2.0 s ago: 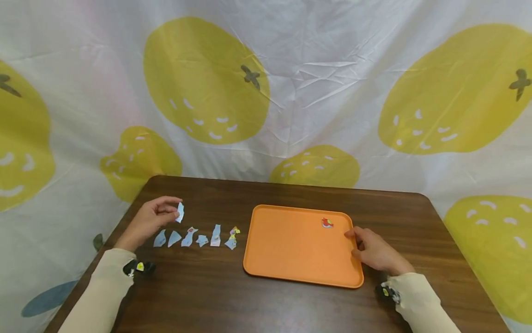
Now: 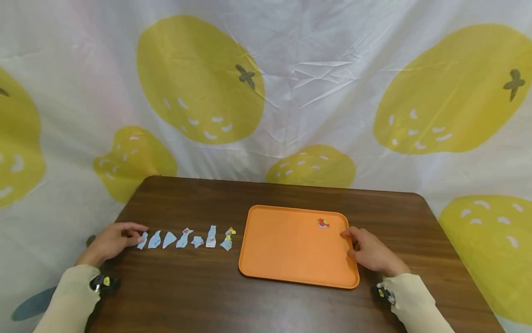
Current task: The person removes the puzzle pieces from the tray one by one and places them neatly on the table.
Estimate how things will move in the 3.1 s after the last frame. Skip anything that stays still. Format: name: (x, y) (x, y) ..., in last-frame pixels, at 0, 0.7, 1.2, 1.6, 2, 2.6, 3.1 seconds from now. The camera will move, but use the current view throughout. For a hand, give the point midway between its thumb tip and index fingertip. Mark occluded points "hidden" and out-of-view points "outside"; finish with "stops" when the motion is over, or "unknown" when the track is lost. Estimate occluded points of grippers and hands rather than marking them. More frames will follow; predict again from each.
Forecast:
left hand: (156, 231) (158, 221) (175, 210) (191, 208) (205, 207) (238, 200) (267, 200)

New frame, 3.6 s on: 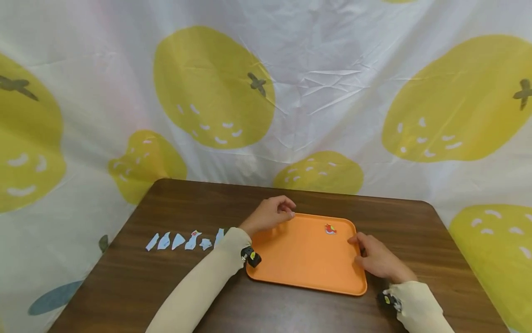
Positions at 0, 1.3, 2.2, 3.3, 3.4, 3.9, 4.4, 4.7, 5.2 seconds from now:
red and yellow puzzle piece: (330, 229) (330, 229) (327, 232) (322, 229) (322, 229) (313, 226) (299, 221) (284, 217) (254, 211)
left hand: (296, 208) (332, 224) (329, 229) (325, 224) (324, 224) (316, 221) (300, 215) (288, 211) (259, 205)

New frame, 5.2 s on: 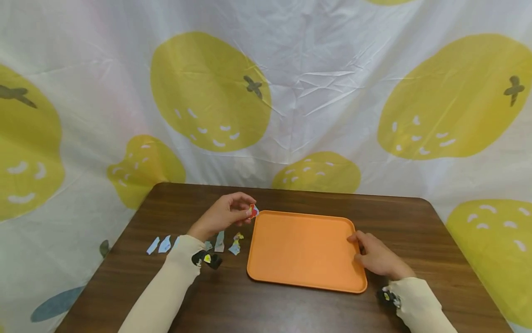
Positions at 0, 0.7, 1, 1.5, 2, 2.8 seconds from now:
red and yellow puzzle piece: (253, 212) (208, 209) (193, 214) (162, 221) (145, 236) (144, 245)
left hand: (257, 206) (216, 205) (200, 208) (171, 214) (156, 228) (154, 238)

